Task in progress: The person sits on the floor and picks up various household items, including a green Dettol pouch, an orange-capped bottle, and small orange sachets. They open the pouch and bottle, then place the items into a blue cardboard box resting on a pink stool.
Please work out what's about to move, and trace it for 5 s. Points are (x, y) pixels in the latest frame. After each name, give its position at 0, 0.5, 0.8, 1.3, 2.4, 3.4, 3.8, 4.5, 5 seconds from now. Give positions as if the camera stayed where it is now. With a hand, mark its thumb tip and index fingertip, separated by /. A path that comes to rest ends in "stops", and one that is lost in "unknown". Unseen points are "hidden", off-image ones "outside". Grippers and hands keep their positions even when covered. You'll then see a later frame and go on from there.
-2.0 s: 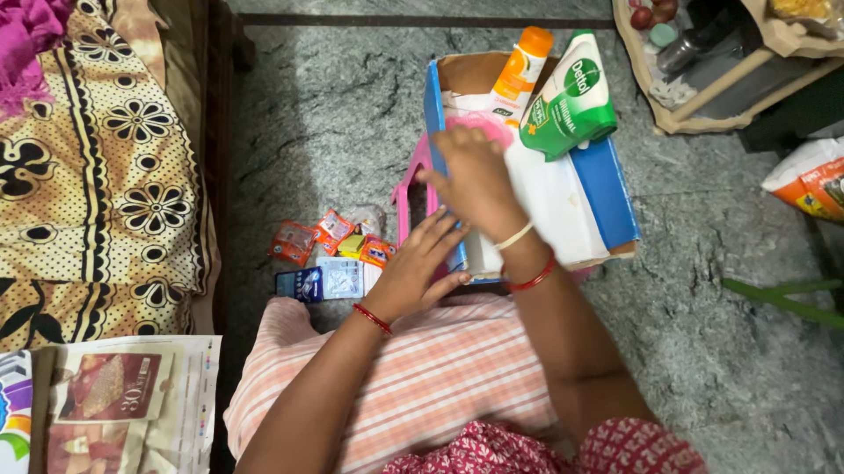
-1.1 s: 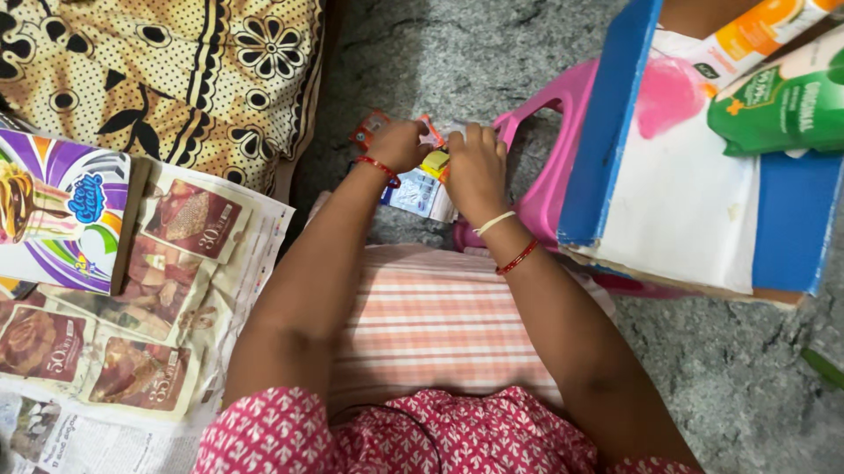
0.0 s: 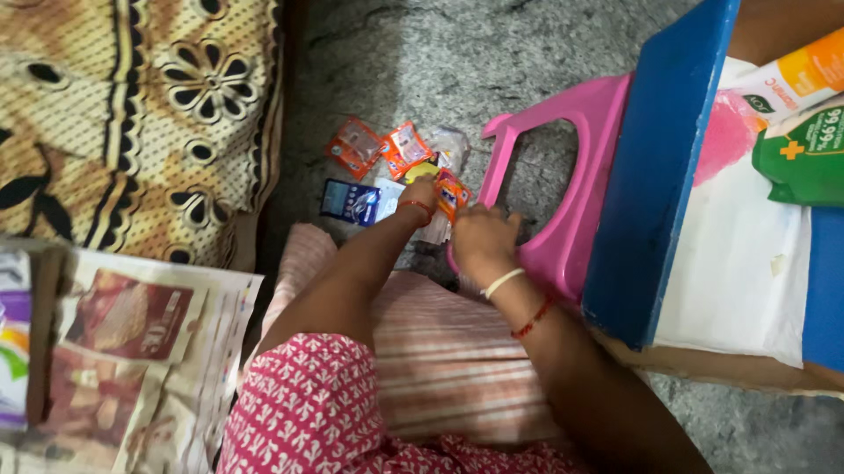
orange XXX Matic detergent sachet: (451, 195) (449, 195) (444, 178) (443, 321) (693, 360) (663, 275) (645, 259) (592, 242) (603, 257)
left hand: (433, 186)/(434, 180) (444, 194)/(434, 194) (448, 172)/(433, 177) (420, 200)/(399, 195) (539, 212)/(541, 179) (514, 199)/(514, 175) (480, 150)/(503, 163) (489, 156)/(503, 131) (511, 190)/(516, 162)
right hand: (467, 231)/(466, 220) (438, 267)/(456, 247) (434, 268)/(451, 250) (451, 222)/(458, 183) (637, 182)/(645, 175) (626, 186)/(589, 181) (590, 191)/(571, 185) (487, 247)/(502, 233) (550, 194)/(553, 171)

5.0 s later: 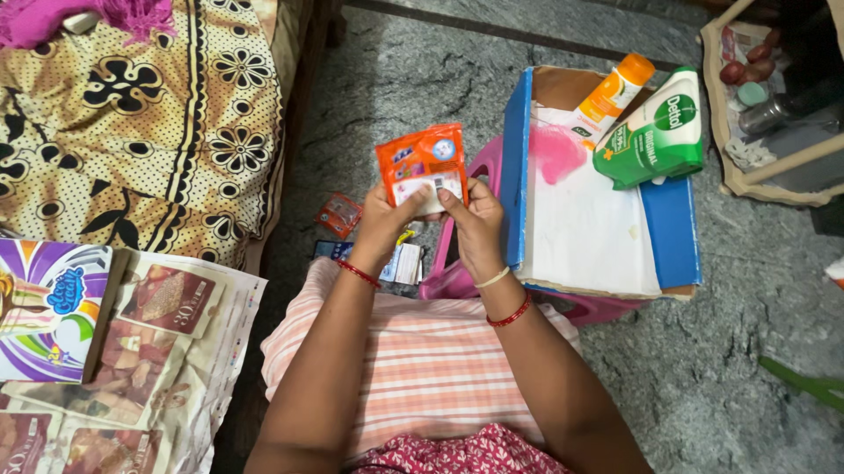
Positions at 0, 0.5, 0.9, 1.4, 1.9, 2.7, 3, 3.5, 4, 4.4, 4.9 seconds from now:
left hand: (420, 190)/(422, 177) (423, 197)/(420, 180) (416, 185)/(420, 180) (424, 201)/(421, 191) (404, 176)/(417, 180) (420, 187)/(420, 182) (417, 186)/(417, 181) (398, 171)/(418, 183) (425, 195)/(425, 190) (405, 174)/(419, 188) (422, 192)/(423, 188)

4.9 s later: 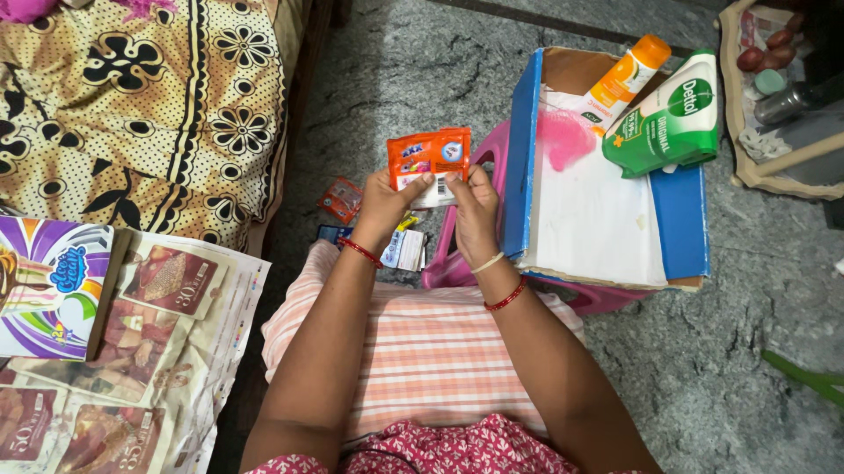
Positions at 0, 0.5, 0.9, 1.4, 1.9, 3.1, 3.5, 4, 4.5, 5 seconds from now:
orange XXX Matic detergent sachet: (429, 167) (424, 161) (427, 158) (430, 156) (439, 156) (437, 149) (440, 152) (439, 151) (435, 156) (428, 160)
left hand: (430, 177)/(432, 173) (402, 152)/(423, 168) (421, 169)/(423, 162) (417, 165)/(424, 166) (422, 172)/(428, 167) (430, 183)/(425, 165) (431, 182)/(429, 167) (419, 168)/(424, 161) (395, 160)/(413, 171) (383, 172)/(388, 169)
right hand: (452, 176)/(452, 174) (450, 178)/(448, 178) (454, 177)/(455, 176) (464, 173)/(455, 176) (470, 168)/(459, 173) (441, 182)/(447, 168) stops

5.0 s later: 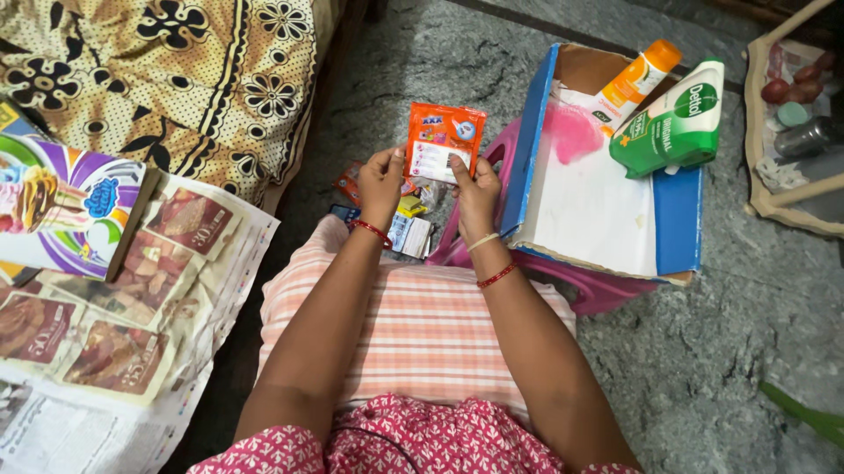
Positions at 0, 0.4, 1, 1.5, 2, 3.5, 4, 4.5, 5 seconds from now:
orange XXX Matic detergent sachet: (443, 144) (454, 146) (457, 151) (428, 167) (433, 181) (431, 181) (444, 184) (454, 180) (446, 177)
left hand: (400, 150)/(405, 150) (392, 168)/(385, 160) (384, 177)/(375, 177) (418, 188)/(416, 181) (407, 179)/(412, 185) (398, 186)/(398, 182) (417, 203)/(415, 197) (429, 210)/(426, 199) (432, 210)/(433, 196)
right hand: (456, 159)/(455, 158) (464, 161)/(464, 161) (466, 164)/(466, 166) (441, 184)/(443, 175) (426, 199)/(427, 180) (431, 184)/(427, 178) (440, 212)/(435, 200) (450, 214)/(447, 210) (455, 197)/(446, 206)

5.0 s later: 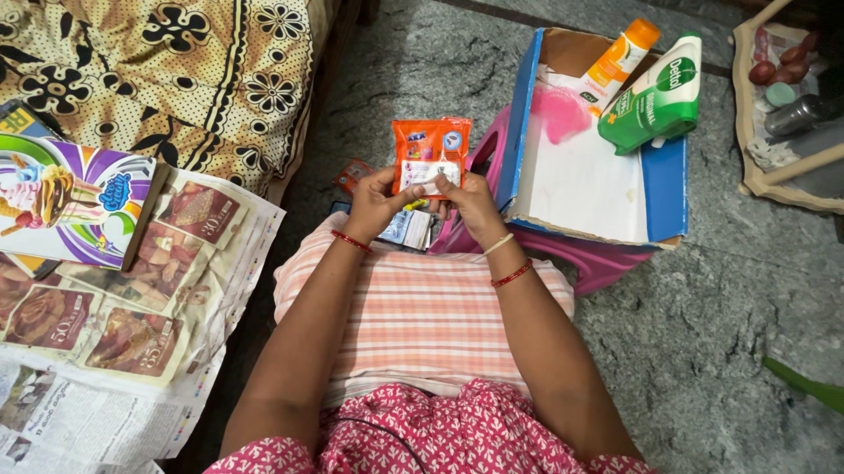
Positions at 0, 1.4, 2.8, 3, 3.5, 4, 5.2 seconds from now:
orange XXX Matic detergent sachet: (430, 158) (406, 153) (412, 152) (406, 157) (403, 161) (401, 165) (443, 183)
left hand: (419, 191)/(419, 178) (409, 184)/(407, 175) (400, 164)/(403, 161) (407, 170)/(402, 157) (396, 157)/(399, 164) (384, 152)/(389, 160) (429, 181)/(432, 187)
right hand: (440, 177)/(432, 186) (424, 178)/(428, 171) (430, 155)/(421, 152) (419, 162)/(419, 153) (418, 158)/(411, 152) (423, 158)/(413, 151) (455, 179)/(456, 170)

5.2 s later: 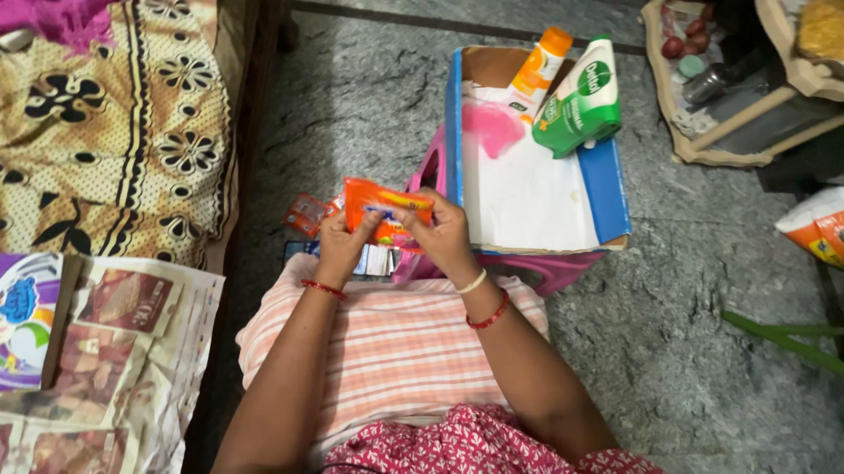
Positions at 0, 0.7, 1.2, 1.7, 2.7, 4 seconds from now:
orange XXX Matic detergent sachet: (388, 216) (591, 155) (526, 89) (512, 86) (490, 93) (500, 91)
flat translucent pink plastic piece: (491, 129) (491, 129) (491, 129) (491, 129) (491, 129) (561, 187)
left hand: (374, 212)/(379, 217) (409, 225)/(412, 209) (410, 226)/(413, 213) (410, 228)/(413, 216) stops
right hand: (398, 212)/(399, 201) (599, 146)/(607, 142) (540, 89)/(542, 85) (528, 83)/(531, 73) (518, 82)/(507, 72) (544, 182)/(544, 172)

